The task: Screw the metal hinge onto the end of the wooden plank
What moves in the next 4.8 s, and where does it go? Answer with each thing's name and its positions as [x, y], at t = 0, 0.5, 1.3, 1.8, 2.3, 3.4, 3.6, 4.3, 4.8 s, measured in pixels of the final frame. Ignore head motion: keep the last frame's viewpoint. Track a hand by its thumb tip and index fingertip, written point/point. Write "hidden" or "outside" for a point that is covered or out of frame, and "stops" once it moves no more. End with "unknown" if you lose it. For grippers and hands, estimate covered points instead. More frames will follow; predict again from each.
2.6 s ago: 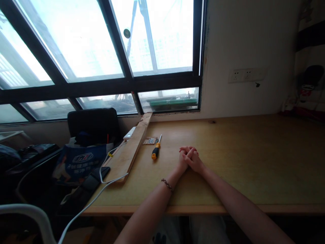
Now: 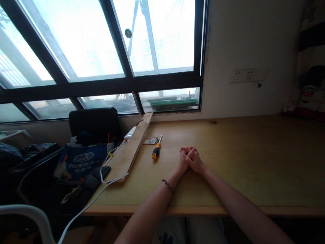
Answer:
yellow and black screwdriver: [157, 148] [157, 148] [157, 148] [157, 148] [157, 148] [157, 148] [157, 148] [159, 146] [176, 142]
left hand: [195, 150]/[197, 153] [195, 149]/[197, 153] [193, 148]/[195, 150] [193, 149]/[195, 150] [193, 148]/[195, 151] [195, 150]/[196, 150] [196, 152]/[195, 148] [160, 147]/[155, 146] [177, 141]/[178, 143]
right hand: [184, 155]/[181, 150] [184, 155]/[181, 150] [185, 153]/[182, 146] [185, 154]/[181, 147] [185, 154]/[182, 147] [186, 155]/[182, 147] [186, 155]/[183, 146] [192, 147]/[190, 150] [191, 145]/[189, 148]

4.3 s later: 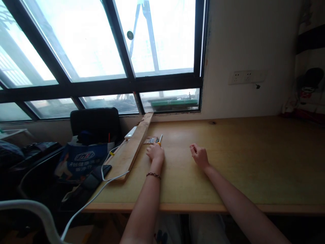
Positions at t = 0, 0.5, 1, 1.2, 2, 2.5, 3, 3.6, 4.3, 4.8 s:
yellow and black screwdriver: [159, 145] [176, 142] [194, 146] [202, 140] [235, 142] stops
small metal screw: hidden hidden hidden hidden hidden hidden hidden hidden [159, 139] [175, 138]
left hand: [160, 147]/[156, 146] [177, 140]/[178, 143] [193, 148]/[196, 154] [193, 151]/[194, 157] [188, 149]/[184, 157] [185, 147]/[182, 155] [169, 142]/[168, 143] [159, 141]/[158, 140] [159, 142]/[158, 143] [175, 139]/[175, 142]
right hand: [191, 146]/[190, 149] [190, 145]/[189, 147] [192, 142]/[190, 147] [200, 136]/[199, 141] [232, 145]/[236, 145] [233, 145]/[236, 146] [231, 145]/[236, 145] [226, 140]/[231, 136] [225, 140]/[228, 136] [214, 149]/[208, 145]

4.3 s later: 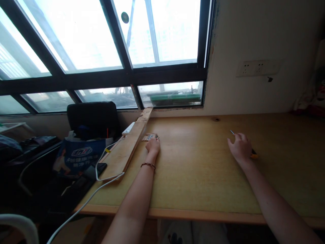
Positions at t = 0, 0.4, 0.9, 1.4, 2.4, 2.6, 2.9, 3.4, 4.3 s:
small metal screw: [157, 136] [175, 136] [199, 147] [196, 146] [200, 146] [198, 146] [197, 144] [226, 141] hidden
left hand: [158, 139]/[157, 141] [175, 137]/[174, 140] [200, 149]/[198, 152] unknown
right hand: [230, 139]/[234, 135] [219, 152]/[212, 147] unknown

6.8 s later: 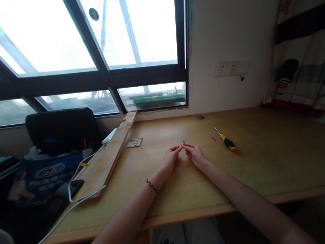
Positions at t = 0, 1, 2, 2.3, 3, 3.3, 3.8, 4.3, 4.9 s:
long wooden plank: [113, 149] [113, 149] [113, 149] [113, 149] [113, 149] [113, 149] [124, 149] [139, 149] [177, 141]
small metal screw: [183, 143] [209, 140] [212, 140] stops
white charging cable: [67, 210] [67, 210] [67, 210] [67, 210] [67, 210] [20, 216] [57, 218] stops
left hand: [183, 147]/[183, 147] [187, 152]/[187, 153] [187, 154]/[187, 155] [186, 151]/[187, 156] [130, 139]/[130, 139] [104, 151]/[100, 152] unknown
right hand: [183, 146]/[183, 145] [209, 141]/[212, 140] [213, 138]/[214, 138] [192, 140]/[195, 145] [150, 158]/[148, 165] [120, 164]/[115, 166] [122, 161]/[114, 167] [142, 159]/[146, 153] [183, 146]/[180, 143]

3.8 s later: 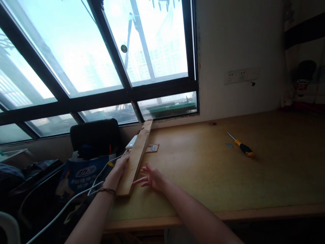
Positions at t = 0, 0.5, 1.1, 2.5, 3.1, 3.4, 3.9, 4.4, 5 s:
long wooden plank: [146, 152] [160, 151] [193, 145] [194, 147] stops
metal hinge on small wooden piece: [152, 148] [152, 148] [152, 148] [152, 148] [152, 148] [152, 148] [152, 148] [153, 147] [161, 145]
right hand: [146, 162]/[139, 167] [163, 160]/[166, 156] [199, 150]/[196, 147] [200, 153]/[197, 151] [200, 152]/[197, 150] [201, 150]/[199, 150] [208, 144]/[208, 152] [206, 145]/[206, 153] [206, 142]/[204, 149]

